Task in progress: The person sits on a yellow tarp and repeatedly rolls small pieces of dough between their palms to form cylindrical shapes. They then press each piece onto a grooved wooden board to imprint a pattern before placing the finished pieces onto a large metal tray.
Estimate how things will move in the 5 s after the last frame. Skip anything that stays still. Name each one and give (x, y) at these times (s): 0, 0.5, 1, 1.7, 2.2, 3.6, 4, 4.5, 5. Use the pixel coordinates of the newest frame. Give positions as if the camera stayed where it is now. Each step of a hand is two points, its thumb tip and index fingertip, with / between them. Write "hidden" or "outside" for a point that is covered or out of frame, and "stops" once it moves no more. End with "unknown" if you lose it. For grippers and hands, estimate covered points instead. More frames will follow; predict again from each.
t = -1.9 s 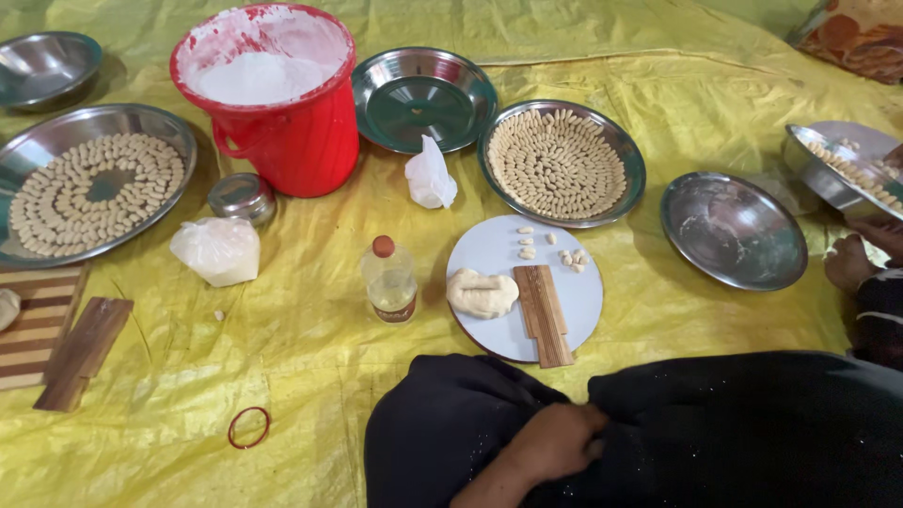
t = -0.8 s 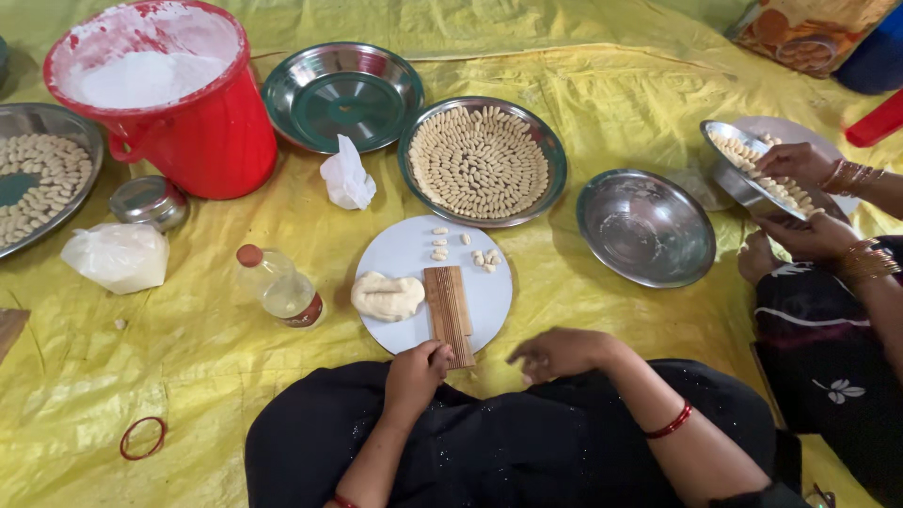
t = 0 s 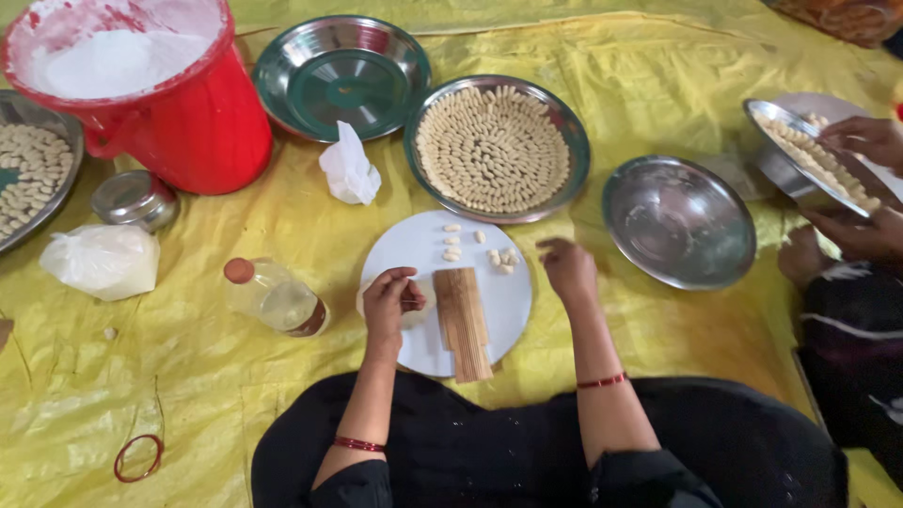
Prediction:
small dough piece: hidden (512, 267) (463, 275) hidden hidden (394, 280) (472, 278) (449, 298) (451, 284)
left hand: (404, 279)/(414, 274) (413, 271)/(422, 268) (399, 262)/(412, 252) (367, 274)/(430, 247) (348, 274)/(390, 239) (374, 249)/(399, 245) (461, 339)/(444, 321) (452, 342)/(428, 303) (447, 348)/(431, 307)
right hand: (542, 256)/(541, 242) (511, 284)/(517, 263) (462, 284)/(463, 271) (365, 331)/(362, 267) (367, 341)/(372, 271) (405, 292)/(407, 277) (472, 281)/(476, 273) (451, 308)/(454, 285) (452, 276)/(460, 264)

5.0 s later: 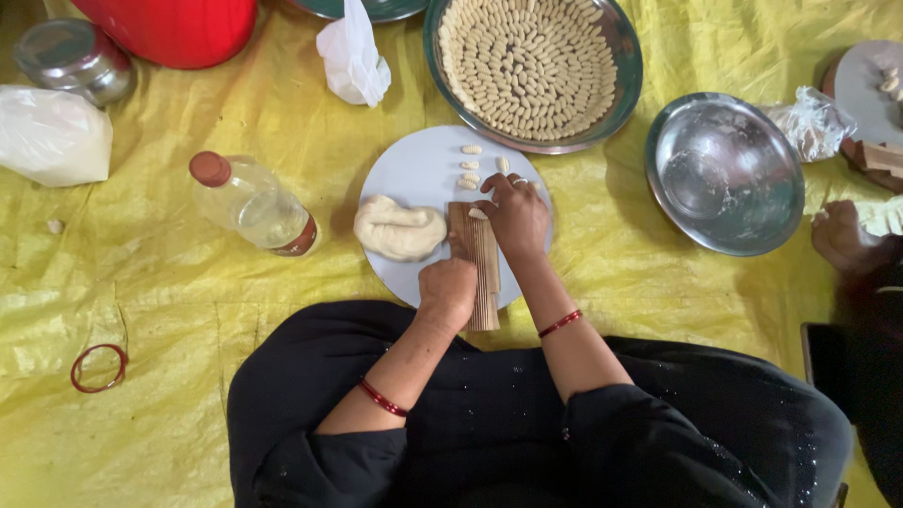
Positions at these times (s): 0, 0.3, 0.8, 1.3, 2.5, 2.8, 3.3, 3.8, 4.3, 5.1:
small ridged dough piece: (502, 165) (502, 165) (502, 165) (502, 165) (502, 165) (502, 165) (502, 165) (516, 173) (503, 113) (491, 121)
small dough piece: (478, 214) (478, 203) (498, 202) stops
left hand: (461, 282)/(449, 237) (471, 285)/(461, 287) (467, 292)/(443, 237) (354, 408)/(352, 378) (362, 377)/(361, 366) (380, 353)/(372, 342) (401, 213)/(401, 200) (399, 197)/(399, 188) (397, 201)/(401, 190) (396, 196)/(397, 183)
right hand: (478, 205)/(488, 192) (472, 213)/(478, 199) (510, 197)/(515, 180) (867, 266)/(898, 248) outside outside (532, 197)/(531, 185) (514, 180)/(516, 174) (509, 132)/(501, 105) (498, 120)/(494, 114)

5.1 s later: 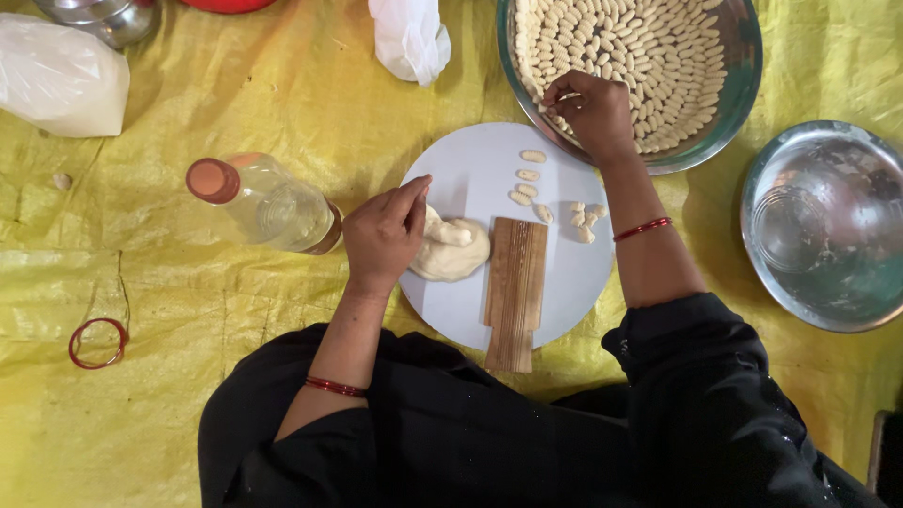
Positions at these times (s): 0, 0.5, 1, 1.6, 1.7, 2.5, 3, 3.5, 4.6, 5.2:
small ridged dough piece: (532, 155) (532, 155) (549, 133) (549, 119) (549, 121) hidden hidden hidden hidden hidden
small ridged dough piece: (528, 175) (528, 175) (528, 175) (528, 175) (528, 175) (524, 174) (551, 150) (558, 122) hidden hidden
small dough piece: (543, 213) (543, 213) (543, 213) (543, 213) (543, 213) (543, 213) (543, 213) (543, 213) (534, 209) (576, 128)
right hand: (555, 105)/(552, 98) (563, 110)/(556, 101) (555, 134)/(551, 128) (558, 116)/(556, 108) (561, 114)/(554, 107) (530, 168)/(529, 157) (552, 150)/(555, 140) (563, 120)/(564, 112) (534, 215)/(536, 202) (580, 117)/(579, 115)

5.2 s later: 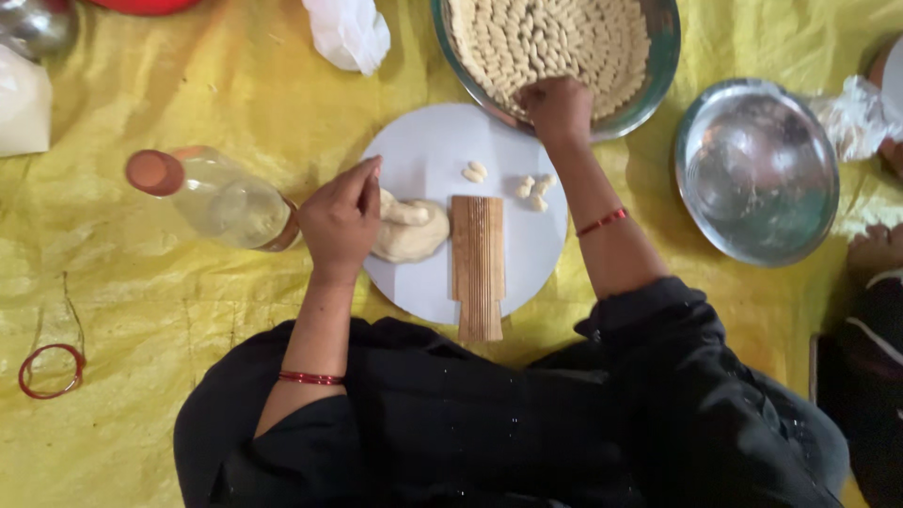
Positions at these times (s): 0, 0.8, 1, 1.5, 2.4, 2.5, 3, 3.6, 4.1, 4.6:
small ridged dough piece: (477, 169) (477, 169) (477, 169) (477, 175) (530, 103) (529, 107) hidden hidden hidden hidden
small ridged dough piece: (471, 175) (471, 175) (471, 175) (471, 175) (471, 175) (471, 175) (482, 176) (549, 105) (536, 110) hidden
right hand: (526, 95)/(525, 94) (512, 113)/(514, 105) (517, 109)/(522, 89) (490, 174)/(464, 166) (533, 106)/(526, 98) (536, 103)/(530, 92) (480, 172)/(487, 159) (542, 104)/(547, 101) (540, 110)/(536, 102) (540, 147)/(537, 142)

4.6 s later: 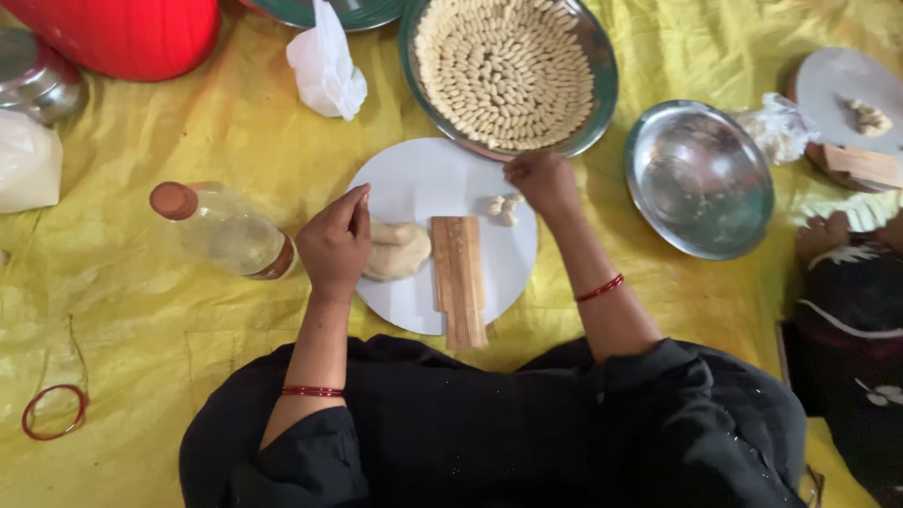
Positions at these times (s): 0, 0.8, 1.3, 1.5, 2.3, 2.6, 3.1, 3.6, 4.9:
small dough piece: hidden (415, 294) (416, 301) (416, 304) (417, 316) (402, 302) (461, 247) (451, 258) (475, 198)
left hand: (361, 199)/(364, 190) (349, 239)/(404, 210) (413, 248)/(455, 220) (379, 243)/(424, 202) (364, 243)/(433, 237) (334, 231)/(422, 200) (457, 289)/(434, 293) (452, 308)/(447, 315) (448, 304)/(433, 271)
right hand: (510, 174)/(508, 170) (406, 296)/(409, 269) (365, 335)/(368, 234) (357, 331)/(351, 245) (436, 298)/(370, 226) (412, 301)/(400, 274) (458, 247)/(467, 234) (444, 249)/(454, 217) (515, 217)/(505, 187)

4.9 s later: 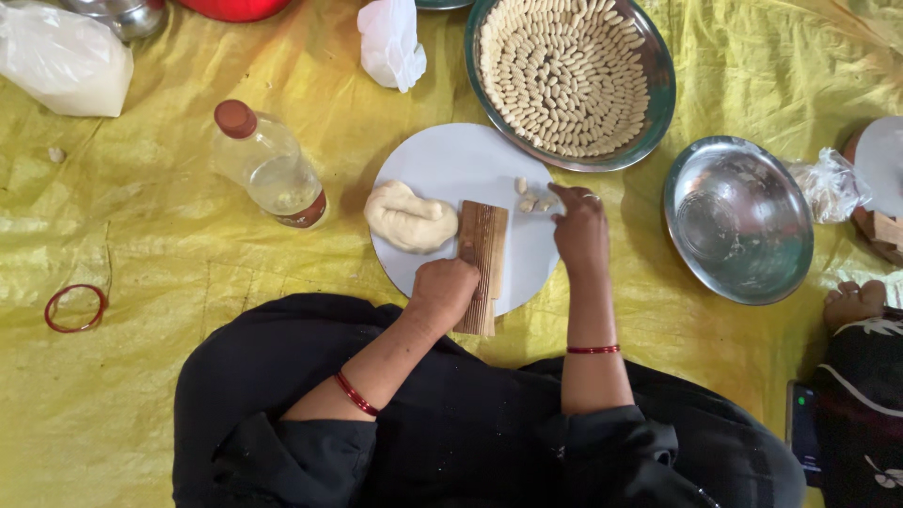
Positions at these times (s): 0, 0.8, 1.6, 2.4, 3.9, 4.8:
small dough piece: (555, 207) (553, 214) hidden (444, 264) (489, 228) (520, 189)
left hand: (473, 287)/(464, 253) (481, 225)/(483, 217) (457, 211)/(516, 204) (410, 202)/(478, 203) (465, 291)/(468, 294) (476, 288)/(470, 300)
right hand: (554, 217)/(551, 185) (545, 212)/(557, 215) (401, 274)/(423, 185) (462, 241)/(427, 206) (487, 221)/(502, 200) (528, 236)/(538, 223)

